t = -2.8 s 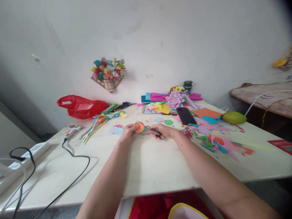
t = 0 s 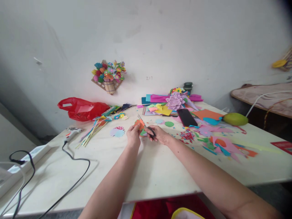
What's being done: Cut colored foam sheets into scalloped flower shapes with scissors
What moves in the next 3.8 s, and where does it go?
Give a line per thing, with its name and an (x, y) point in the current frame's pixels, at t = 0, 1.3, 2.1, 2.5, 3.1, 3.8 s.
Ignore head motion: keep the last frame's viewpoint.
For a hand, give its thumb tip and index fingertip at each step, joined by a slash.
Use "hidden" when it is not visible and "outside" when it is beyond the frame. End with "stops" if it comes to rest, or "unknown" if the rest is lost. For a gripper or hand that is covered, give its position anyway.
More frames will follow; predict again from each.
black-handled scissors: (146, 127) (145, 127) (154, 122) (154, 122) (147, 127) (147, 127)
right hand: (144, 129)/(147, 133) (141, 129)/(144, 132) (148, 124)/(151, 123) (149, 123)/(152, 124) (145, 127)/(147, 132) (144, 128)/(147, 133)

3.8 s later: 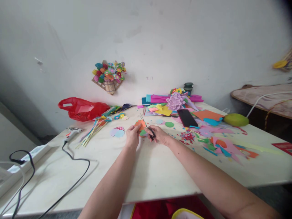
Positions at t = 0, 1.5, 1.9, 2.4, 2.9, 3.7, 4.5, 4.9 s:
orange foam disc: (141, 125) (140, 125) (140, 126) (149, 134) (146, 129) (140, 124) stops
black-handled scissors: (147, 128) (147, 128) (151, 125) (153, 124) (154, 125) (153, 124) (152, 128) (151, 129)
left hand: (142, 124)/(138, 128) (141, 124)/(138, 128) (142, 125)/(138, 129) (151, 133)/(149, 134) (148, 130)/(148, 129) (142, 125)/(141, 126) (142, 125)/(139, 127) (140, 126)/(139, 125)
right hand: (144, 129)/(147, 133) (143, 130)/(146, 133) (146, 127)/(149, 129) (151, 129)/(151, 125) (151, 130)/(150, 124) (150, 126)/(153, 131) (151, 132)/(155, 135) (151, 134)/(154, 137)

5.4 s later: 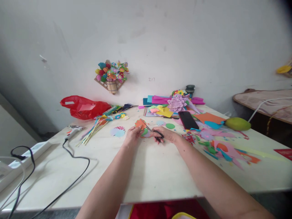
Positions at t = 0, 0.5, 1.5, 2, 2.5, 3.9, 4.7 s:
orange foam disc: (141, 125) (141, 124) (140, 124) (140, 125) (140, 125) (141, 131) (142, 133)
black-handled scissors: (152, 131) (151, 130) (150, 130) (150, 131) (152, 131) (158, 136) (157, 139)
left hand: (142, 127)/(140, 126) (142, 126)/(141, 125) (142, 125)/(140, 125) (141, 126)/(140, 125) (141, 127)/(139, 126) (141, 133)/(142, 131) (141, 134)/(143, 132)
right hand: (150, 134)/(153, 137) (148, 132)/(152, 136) (147, 133)/(152, 136) (147, 134)/(152, 136) (150, 134)/(153, 137) (158, 143)/(157, 142) (157, 147)/(156, 144)

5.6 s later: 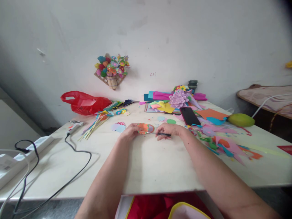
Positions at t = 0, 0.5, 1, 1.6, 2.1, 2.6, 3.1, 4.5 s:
orange foam disc: (143, 128) (144, 129) (137, 122) (143, 123) stops
black-handled scissors: (157, 134) (158, 135) (162, 130) (155, 120) (155, 120) (154, 120) (158, 120) (154, 126)
left hand: (143, 130)/(144, 127) (143, 131)/(144, 130) (139, 123)/(138, 121) (144, 124)/(143, 122) (146, 125)/(145, 123) (146, 124)/(144, 124) (143, 123)/(141, 122) (143, 124)/(142, 123)
right hand: (157, 141)/(156, 139) (157, 142)/(158, 141) (161, 135)/(162, 135) (149, 124)/(152, 120) (148, 125)/(151, 121) (151, 127)/(151, 121) (156, 126)/(156, 122) (152, 130)/(156, 133)

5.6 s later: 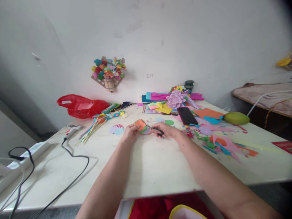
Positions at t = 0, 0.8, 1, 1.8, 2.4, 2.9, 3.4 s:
black-handled scissors: (152, 128) (153, 129) (153, 129) (151, 128) (148, 125) stops
right hand: (151, 132)/(154, 134) (151, 133)/(154, 136) (152, 134)/(154, 136) (148, 132)/(152, 134) (145, 128)/(149, 131) (142, 126)/(147, 130) (141, 126)/(145, 130)

